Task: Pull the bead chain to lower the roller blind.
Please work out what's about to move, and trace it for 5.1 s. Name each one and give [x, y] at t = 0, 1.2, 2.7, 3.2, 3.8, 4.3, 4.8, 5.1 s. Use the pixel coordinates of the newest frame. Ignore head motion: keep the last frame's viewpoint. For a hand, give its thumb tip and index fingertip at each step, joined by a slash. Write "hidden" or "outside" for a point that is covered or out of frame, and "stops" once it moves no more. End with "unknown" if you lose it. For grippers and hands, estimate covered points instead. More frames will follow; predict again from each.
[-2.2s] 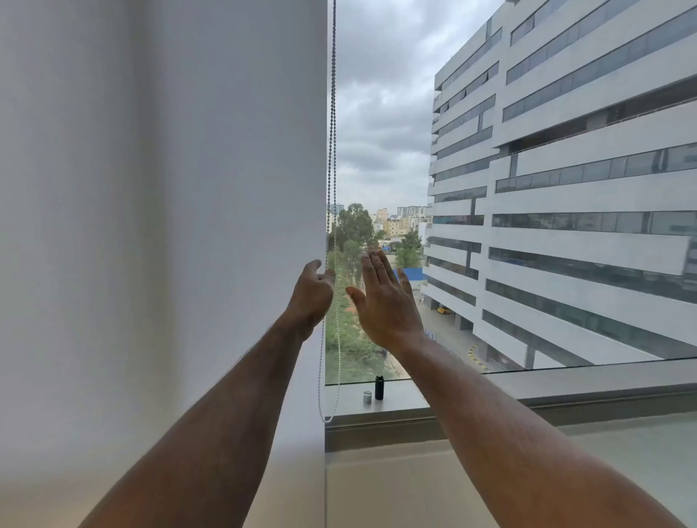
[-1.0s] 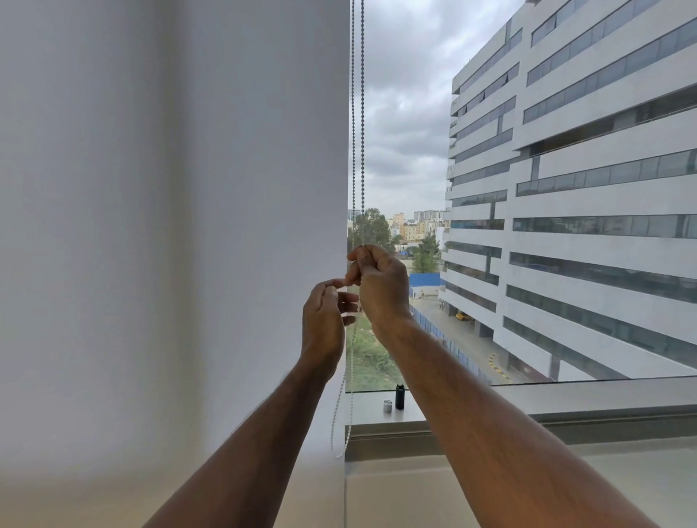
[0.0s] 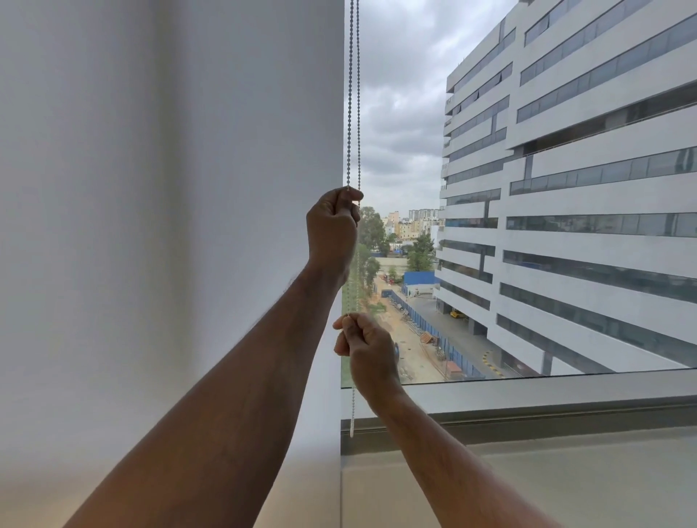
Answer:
grey roller blind: [171, 261] [148, 235] [149, 228] [150, 230] [169, 221] [177, 220] [166, 208] [157, 202]
left hand: [344, 204]/[363, 201] [331, 267]/[355, 272] [336, 237]/[358, 248] [338, 276]/[355, 293] [328, 178]/[346, 174] [340, 189]/[361, 188] [339, 261]/[357, 272] [344, 283]/[365, 294]
right hand: [350, 322]/[335, 328] [351, 203]/[333, 202] [362, 178]/[344, 179] [350, 202]/[332, 204] [348, 277]/[330, 279] [355, 275]/[331, 291] [365, 181]/[346, 186] [355, 190]/[337, 184]

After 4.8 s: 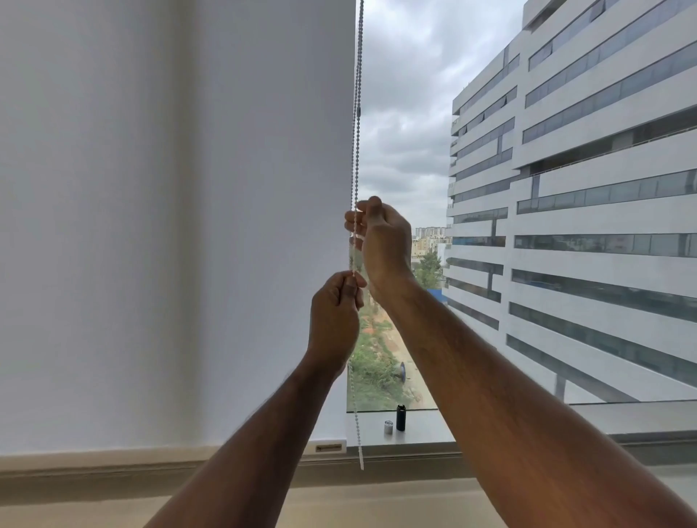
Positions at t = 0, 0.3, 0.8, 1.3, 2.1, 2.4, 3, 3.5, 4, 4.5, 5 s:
white bead chain: [355, 240] [360, 229] [363, 224] [355, 241] [356, 245] [360, 237] [367, 213] [357, 236] [354, 227] [361, 250] [367, 223]
grey roller blind: [176, 231] [169, 225] [173, 214] [180, 206] [170, 186] [164, 179] [177, 174] [182, 155] [179, 153] [171, 139] [174, 131]
left hand: [346, 284]/[364, 296] [351, 306]/[372, 317] [334, 289]/[355, 281] [344, 203]/[362, 199] [350, 280]/[370, 296] [355, 296]/[376, 306] [332, 231]/[357, 225] [348, 209]/[366, 204] [349, 233]/[368, 235] [357, 291]/[373, 299] [340, 284]/[363, 281]
right hand: [374, 205]/[354, 209] [363, 213]/[345, 208] [366, 246]/[348, 252] [350, 310]/[334, 316] [377, 224]/[362, 220] [367, 191]/[351, 183] [370, 221]/[351, 224] [355, 325]/[339, 335] [390, 276]/[362, 282] [369, 190]/[352, 195] [369, 230]/[350, 236]

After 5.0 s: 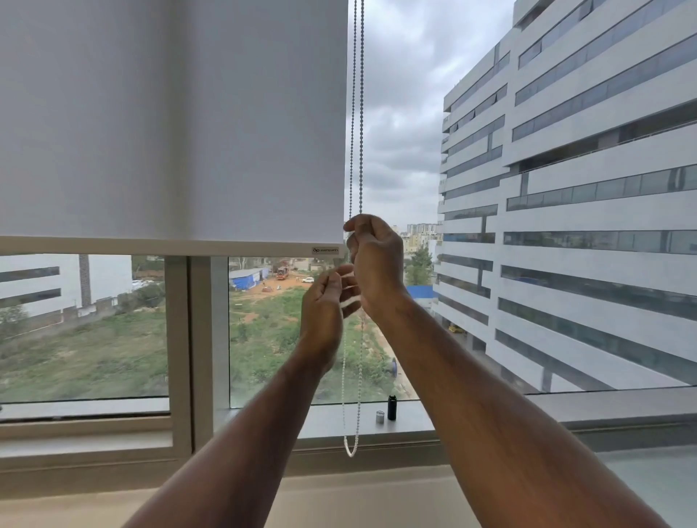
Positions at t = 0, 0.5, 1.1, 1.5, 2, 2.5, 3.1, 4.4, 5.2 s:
white bead chain: [360, 218] [355, 245] [354, 225] [355, 242] [360, 228] [359, 250] [353, 225] [357, 245] [355, 223]
grey roller blind: [173, 127] [184, 115] [190, 105] [178, 96] [175, 90] [192, 78] [201, 67] [296, 36] hidden
left hand: [335, 277]/[357, 273] [338, 197]/[352, 193] [349, 232]/[366, 237] [352, 276]/[367, 289] [359, 304]/[376, 317] [340, 239]/[360, 236] [349, 221]/[366, 223] [329, 277]/[353, 277] [348, 223]/[366, 226]
right hand: [362, 225]/[344, 230] [355, 296]/[338, 307] [365, 315]/[337, 328] [372, 229]/[356, 223] [366, 219]/[348, 219] [359, 288]/[343, 291] [361, 326]/[341, 332] [357, 264]/[342, 272] [350, 333]/[331, 347]

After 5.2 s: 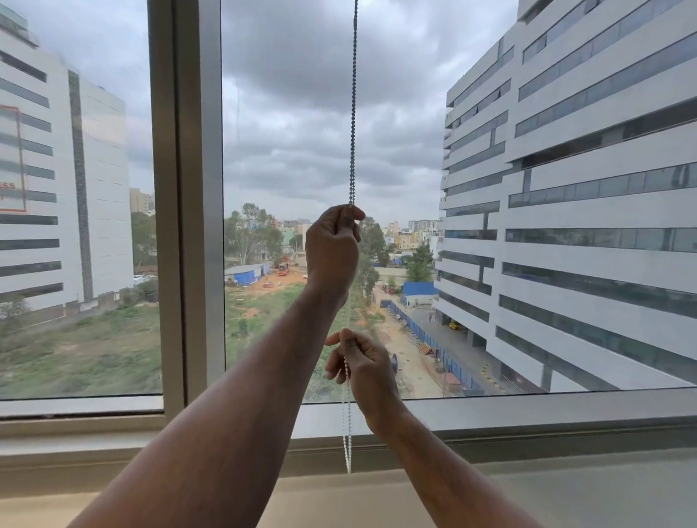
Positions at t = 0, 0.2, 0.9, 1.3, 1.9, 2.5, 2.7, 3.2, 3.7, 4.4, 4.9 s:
white bead chain: [352, 218] [347, 231] [348, 227] [356, 224] [352, 220] [350, 228] [350, 222] [367, 239] [358, 229] [364, 224] [371, 269]
left hand: [345, 217]/[363, 220] [342, 242]/[359, 249] [348, 301]/[367, 309] [336, 299]/[356, 296] [344, 213]/[357, 206] [345, 271]/[363, 274] [345, 292]/[364, 299] [363, 338]/[381, 349] [341, 306]/[364, 303] [365, 213]/[380, 210] [371, 252]/[380, 246]
right hand: [347, 333]/[327, 348] [364, 301]/[340, 309] [355, 207]/[338, 202] [356, 247]/[339, 251] [343, 351]/[328, 360] [385, 319]/[358, 326] [402, 277]/[374, 293] [369, 214]/[352, 208] [361, 252]/[344, 261] [362, 260]/[345, 259] [372, 294]/[358, 300]

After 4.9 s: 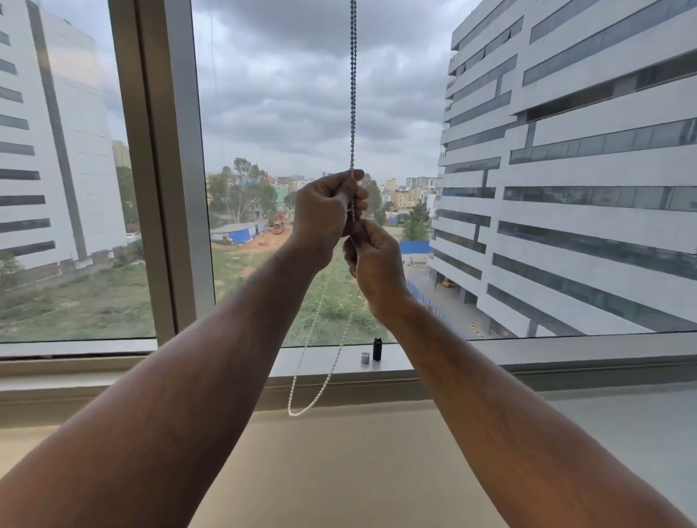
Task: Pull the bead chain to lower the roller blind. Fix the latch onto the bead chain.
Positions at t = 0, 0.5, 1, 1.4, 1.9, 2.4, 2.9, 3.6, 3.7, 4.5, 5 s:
white bead chain: [352, 207] [345, 236] [334, 246] [334, 246] [334, 246] [334, 246] [334, 246] [318, 279] [317, 281] [333, 288] [350, 295]
small silver latch cap: [365, 358] [365, 358] [365, 358] [365, 358] [365, 358] [363, 354] [315, 359] [322, 371] [324, 376] [336, 387] [348, 396]
black cylindrical latch body: [377, 349] [377, 349] [377, 349] [377, 349] [377, 349] [379, 347] [380, 361] [339, 395] [340, 400] [363, 402] [374, 409]
left hand: [352, 188]/[362, 183] [343, 257]/[353, 252] [280, 321]/[289, 325] [309, 363]/[309, 362] [362, 362]/[356, 353] [362, 360]/[362, 357] [319, 365]/[317, 355] [327, 387]/[322, 373] [326, 387]/[323, 376] [338, 398]/[339, 383] [352, 403]/[361, 389]
right hand: [353, 232]/[338, 238] [345, 303]/[337, 312] [352, 326]/[331, 340] [373, 340]/[360, 348] [379, 351]/[387, 342] [375, 350]/[376, 345] [372, 360]/[371, 353] [317, 396]/[316, 385] [319, 397]/[320, 395] [344, 396]/[343, 392] [353, 404]/[360, 396]

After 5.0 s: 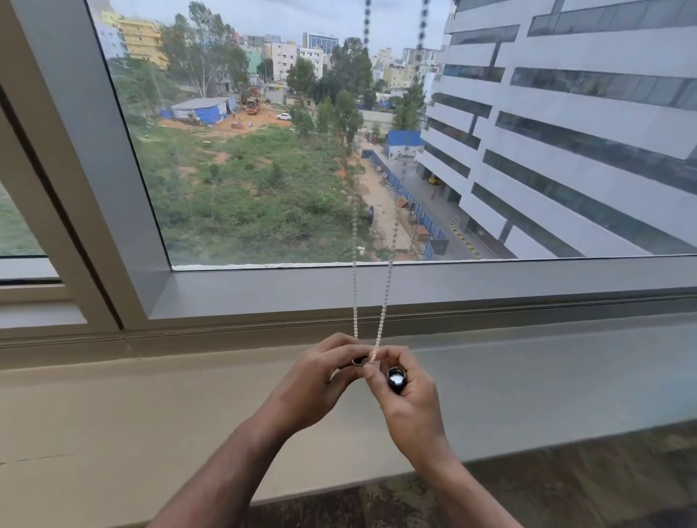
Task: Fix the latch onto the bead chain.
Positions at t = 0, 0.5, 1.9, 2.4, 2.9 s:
white bead chain: [394, 223] [398, 239] [435, 258] [400, 247] [367, 226]
small silver latch cap: [359, 360] [380, 369] [397, 389] [375, 374] [348, 361]
black cylindrical latch body: [396, 379] [406, 404] [432, 410] [386, 395] [354, 377]
left hand: [362, 364]/[375, 345] [381, 380]/[386, 360] [394, 398]/[404, 381] [369, 385]/[377, 367] [342, 370]/[347, 359]
right hand: [366, 370]/[376, 359] [389, 405]/[390, 388] [414, 403]/[412, 387] [367, 399]/[368, 384] [340, 382]/[338, 367]

